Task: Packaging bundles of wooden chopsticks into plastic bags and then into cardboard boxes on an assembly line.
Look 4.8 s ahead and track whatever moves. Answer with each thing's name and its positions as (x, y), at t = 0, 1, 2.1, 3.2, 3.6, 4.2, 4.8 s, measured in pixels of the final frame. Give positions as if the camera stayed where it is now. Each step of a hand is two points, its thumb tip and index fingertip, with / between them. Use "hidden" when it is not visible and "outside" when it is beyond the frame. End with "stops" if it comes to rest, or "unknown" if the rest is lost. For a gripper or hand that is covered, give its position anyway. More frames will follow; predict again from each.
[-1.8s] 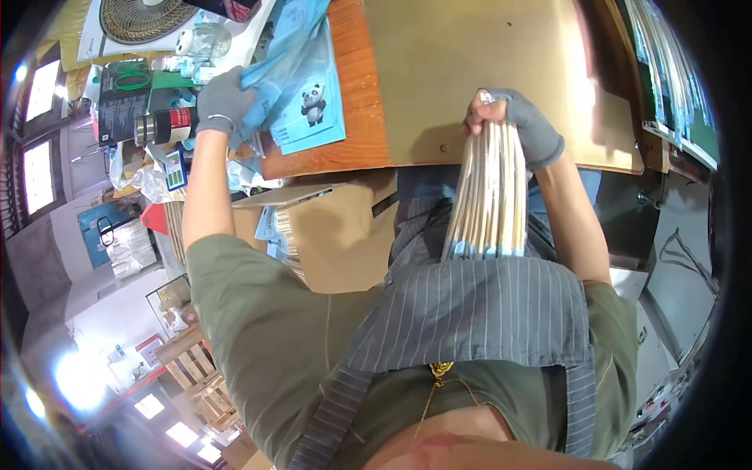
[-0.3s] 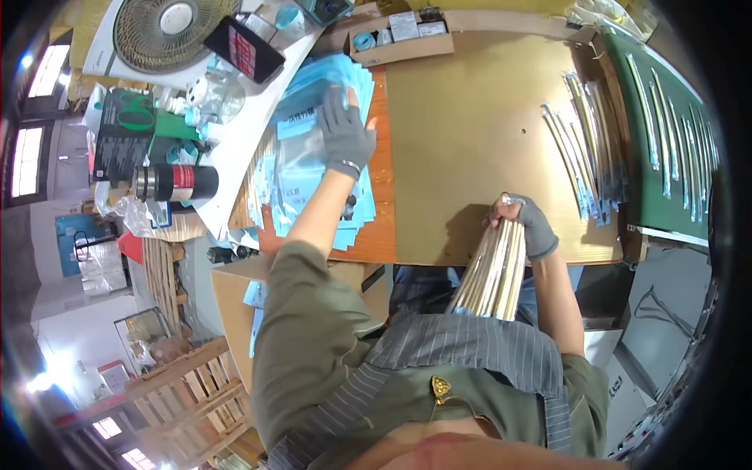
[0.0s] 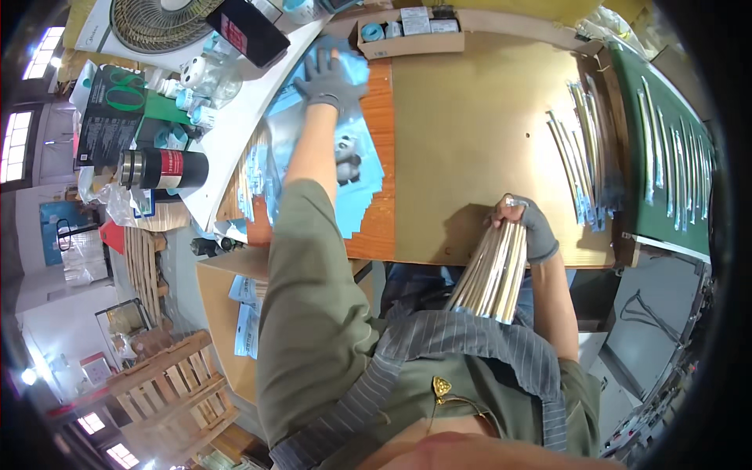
bundle of wrapped chopsticks: (493, 268) (474, 298) (483, 297) (427, 284) (249, 311) hidden hidden
blue panda plastic bag: hidden (347, 156) (475, 233) (427, 284) (253, 312) hidden hidden
left hand: (362, 88)/(334, 48) (398, 173)/(393, 175) (464, 304)/(467, 293) (378, 261)/(406, 275) (251, 332)/(252, 316) (318, 217)/(311, 205) (558, 166)/(554, 139)
right hand: (508, 207)/(504, 215) (478, 239)/(458, 226) (494, 293)/(482, 287) (398, 385)/(397, 386) (376, 375)/(346, 360) (596, 203)/(595, 181) (698, 173)/(710, 188)

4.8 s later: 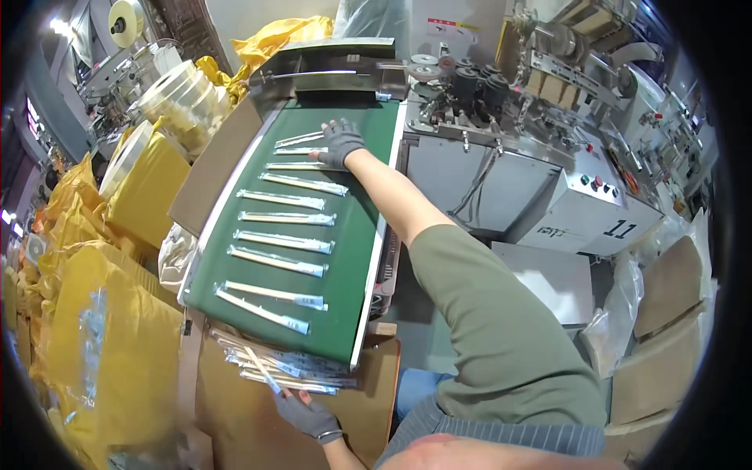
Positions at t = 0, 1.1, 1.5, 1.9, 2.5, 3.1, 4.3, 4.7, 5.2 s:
bundle of wrapped chopsticks: (288, 370) (287, 396) (270, 441) outside outside outside outside outside outside
left hand: (303, 392)/(281, 387) (248, 403)/(262, 396) (244, 437)/(254, 430) outside/(248, 465) outside outside outside outside outside
right hand: (311, 153)/(327, 123) (251, 382)/(265, 350) (242, 441)/(247, 435) outside/(223, 451) outside outside outside outside outside

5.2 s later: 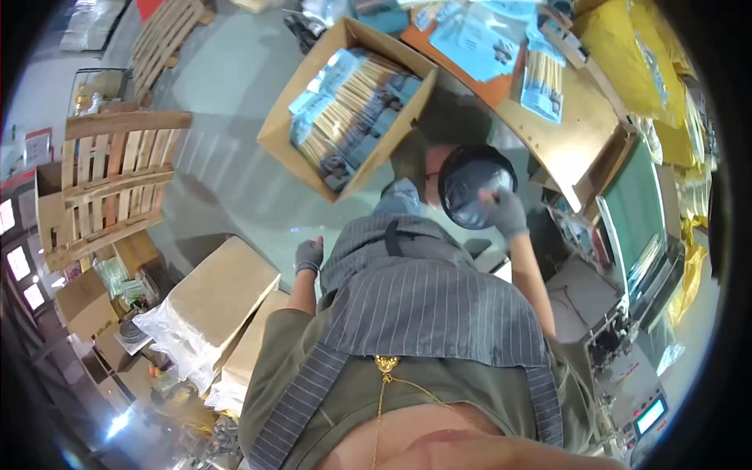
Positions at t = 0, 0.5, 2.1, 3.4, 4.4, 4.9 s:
cardboard box of packed chopsticks: (349, 109) (349, 109) (285, 145) (238, 130) (216, 11) (217, 14)
left hand: (319, 237)/(317, 249) (269, 164)/(265, 168) (224, 139)/(224, 142) (210, 93)/(213, 95) (182, 19)/(182, 22) (161, 76)/(162, 85)
right hand: (482, 193)/(488, 203) (397, 197)/(402, 209) (273, 147)/(291, 145) (249, 208)/(250, 216) (242, 24)/(248, 27) (269, 47)/(274, 51)

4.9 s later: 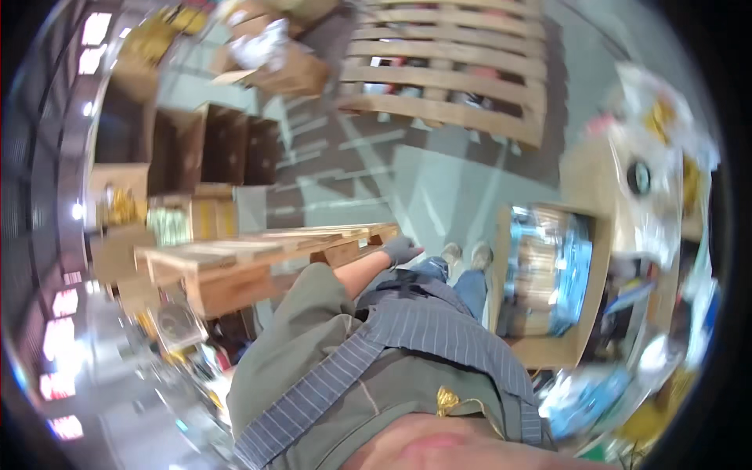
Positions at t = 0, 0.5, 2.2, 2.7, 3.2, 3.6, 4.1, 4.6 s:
open brown cardboard box: hidden hidden hidden hidden outside outside (481, 464) (490, 453)
left hand: (425, 251)/(413, 252) (347, 297)/(345, 301) (481, 303)/(481, 290) (464, 425)/(463, 419) (443, 465)/(448, 439) outside (483, 451)/(506, 451) (468, 456)/(484, 450)
right hand: (530, 327)/(529, 327) (356, 98)/(361, 101) unknown

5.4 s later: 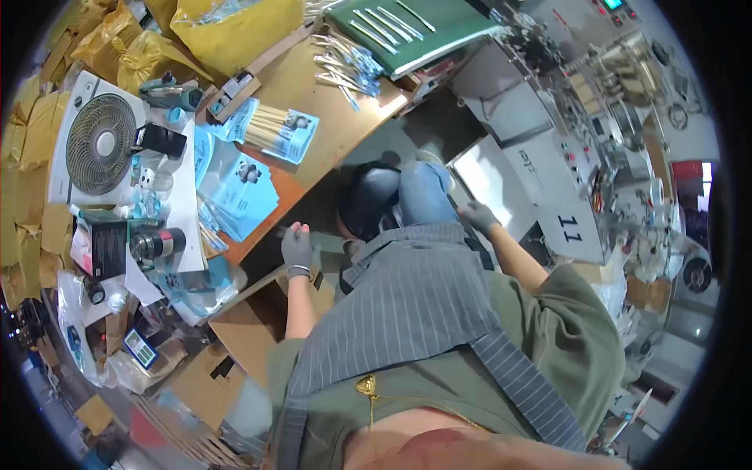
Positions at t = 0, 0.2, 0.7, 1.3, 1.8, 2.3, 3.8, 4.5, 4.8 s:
bundle of wrapped chopsticks: (349, 67) (349, 67) (331, 82) (318, 92) (306, 103) (307, 84) (345, 164) (363, 155) (369, 147)
blue panda plastic bag: hidden hidden hidden hidden hidden (249, 134) (213, 181) (286, 138) (287, 141)
left hand: (303, 226)/(295, 224) (322, 199)/(316, 200) (321, 93)/(309, 97) (292, 108)/(275, 113) (289, 91)/(297, 93) (315, 106)/(291, 87) (223, 209)/(222, 215) (316, 132)/(319, 137) (314, 133)/(319, 135)
right hand: (458, 210)/(465, 204) (376, 120)/(387, 89) (326, 71)/(335, 62) (328, 63)/(337, 46) (293, 99)/(300, 96) (317, 95)/(299, 70) (316, 143)/(320, 149) (337, 133)/(324, 132) (345, 125)/(325, 125)

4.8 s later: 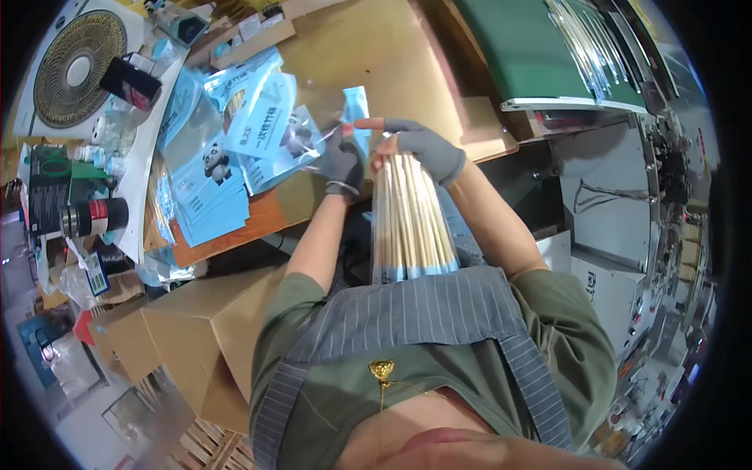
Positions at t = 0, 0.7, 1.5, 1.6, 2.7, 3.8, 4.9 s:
bundle of wrapped chopsticks: (256, 117) (256, 117) (256, 117) (256, 117) (263, 117) (183, 384) hidden
blue panda plastic bag: (256, 121) (256, 121) (256, 121) (256, 121) (266, 116) (187, 385) hidden
bundle of wrapped chopsticks: (409, 215) (410, 217) (394, 222) (395, 216) (251, 112) (180, 381) hidden
blue panda plastic bag: (296, 127) (313, 120) (360, 173) (362, 169) (252, 114) (188, 377) hidden
left hand: (345, 128)/(354, 133) (366, 143)/(366, 131) (386, 221)/(394, 198) (383, 207)/(392, 184) (237, 174)/(240, 164) (186, 407)/(184, 382) (230, 326)/(234, 318)
right hand: (388, 146)/(357, 128) (385, 151)/(368, 140) (436, 216)/(430, 201) (432, 201)/(429, 186) (292, 102)/(313, 106) (226, 348)/(203, 339) (262, 323)/(243, 321)

